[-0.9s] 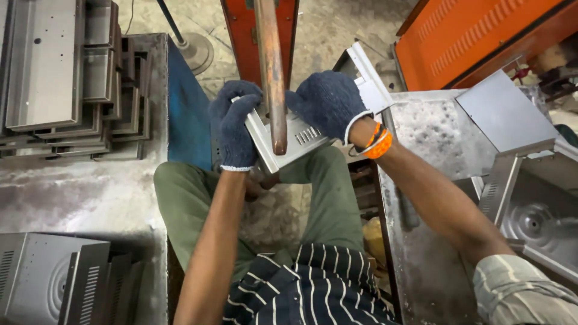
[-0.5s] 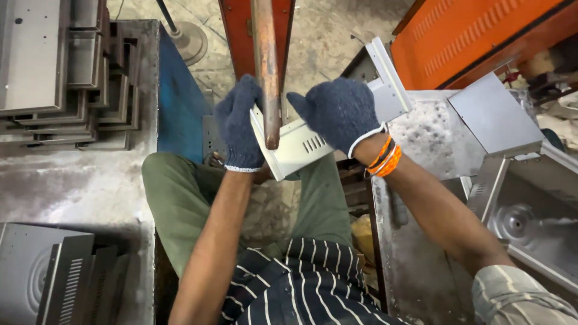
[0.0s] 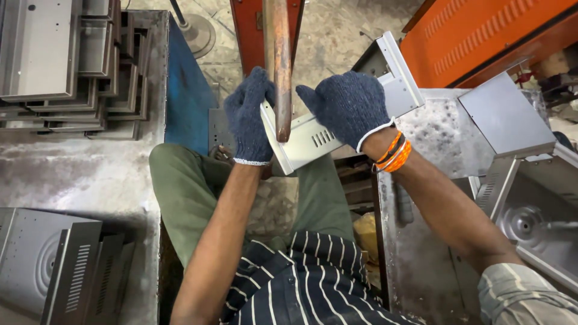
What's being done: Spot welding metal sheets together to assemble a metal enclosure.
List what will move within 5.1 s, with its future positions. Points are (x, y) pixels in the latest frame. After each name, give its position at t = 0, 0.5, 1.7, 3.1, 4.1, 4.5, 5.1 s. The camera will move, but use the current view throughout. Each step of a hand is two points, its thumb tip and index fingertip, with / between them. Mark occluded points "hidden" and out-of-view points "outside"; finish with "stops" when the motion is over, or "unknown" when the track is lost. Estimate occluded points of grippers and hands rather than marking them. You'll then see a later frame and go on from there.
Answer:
vented sheet metal enclosure: (338, 119) (342, 119) (331, 97) (272, 192) (206, 149) (204, 120) (206, 119)
left hand: (260, 76)/(271, 90) (264, 84)/(273, 89) (251, 50)/(263, 71) (151, 172)/(192, 161) (265, 127)/(249, 132) (264, 89)/(246, 102) (267, 85)/(248, 98)
right hand: (302, 90)/(329, 108) (303, 93)/(331, 111) (298, 73)/(319, 88) (367, 151)/(359, 178) (318, 113)/(301, 105) (292, 99)/(292, 87) (288, 99)/(291, 87)

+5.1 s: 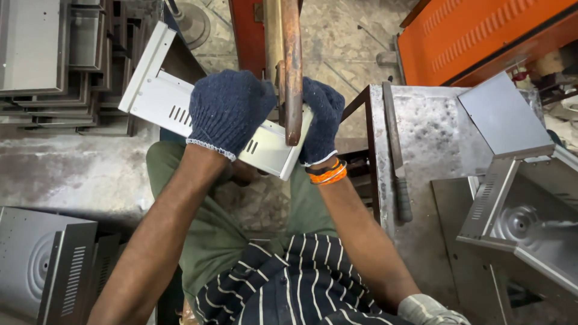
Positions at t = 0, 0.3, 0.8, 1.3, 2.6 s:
vented sheet metal enclosure: (210, 119) (209, 115) (213, 114) (219, 103) (223, 104)
left hand: (271, 85)/(251, 97) (268, 83)/(251, 95) (270, 86)/(255, 98) (275, 70)/(255, 81) (278, 73)/(260, 85)
right hand: (291, 98)/(294, 87) (296, 96)/(297, 83) (304, 95)/(298, 88) (297, 78)/(296, 71) (304, 80)/(304, 81)

